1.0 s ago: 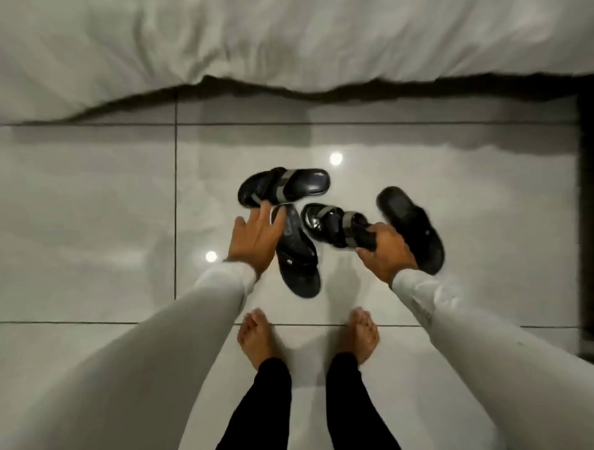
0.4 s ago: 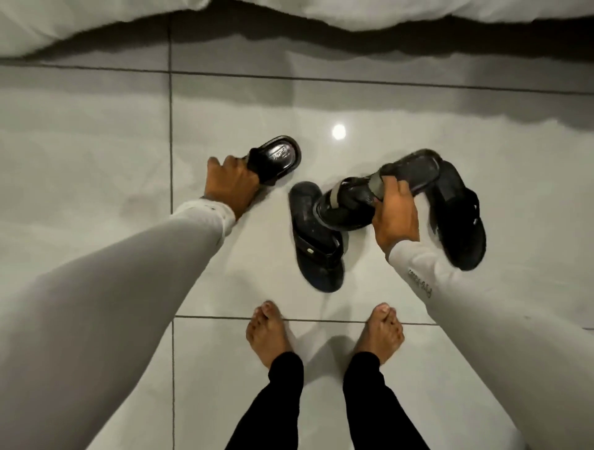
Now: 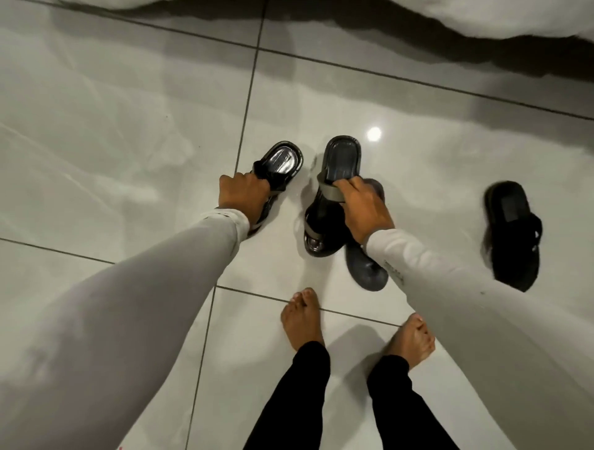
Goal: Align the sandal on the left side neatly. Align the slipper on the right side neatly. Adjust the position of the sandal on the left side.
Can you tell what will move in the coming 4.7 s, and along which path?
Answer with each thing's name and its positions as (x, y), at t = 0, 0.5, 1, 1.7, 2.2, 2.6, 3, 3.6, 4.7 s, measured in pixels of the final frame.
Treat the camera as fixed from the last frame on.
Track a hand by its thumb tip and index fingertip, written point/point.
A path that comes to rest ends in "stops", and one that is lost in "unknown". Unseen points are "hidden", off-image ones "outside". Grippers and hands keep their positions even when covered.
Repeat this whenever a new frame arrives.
black sandal with grey straps: (267, 185) (256, 180) (256, 188) (256, 188) (256, 188) (256, 188) (256, 188) (259, 189) (309, 139)
black sandal with grey straps: (332, 196) (296, 202) (296, 202) (296, 202) (296, 202) (296, 202) (296, 202) (295, 203) (349, 143)
black flip-flop slipper: (363, 245) (363, 245) (360, 229) (456, 233) (537, 195) (543, 188) stops
black flip-flop slipper: (512, 236) (512, 236) (511, 235) (505, 243) (581, 205) (586, 201) stops
left hand: (260, 196)/(254, 193) (281, 213)/(274, 197) (384, 262)/(383, 244) (478, 272)/(486, 247) (565, 226)/(569, 210) (551, 245)/(554, 208) (396, 262)/(379, 217) (247, 204)/(258, 163) (313, 159)/(303, 114)
right hand: (353, 209)/(336, 185) (370, 242)/(367, 204) (524, 281)/(519, 259) (503, 283)/(505, 257) (593, 238)/(590, 216) (591, 245)/outside (445, 251)/(463, 207) (315, 208)/(310, 196) (371, 147)/(366, 124)

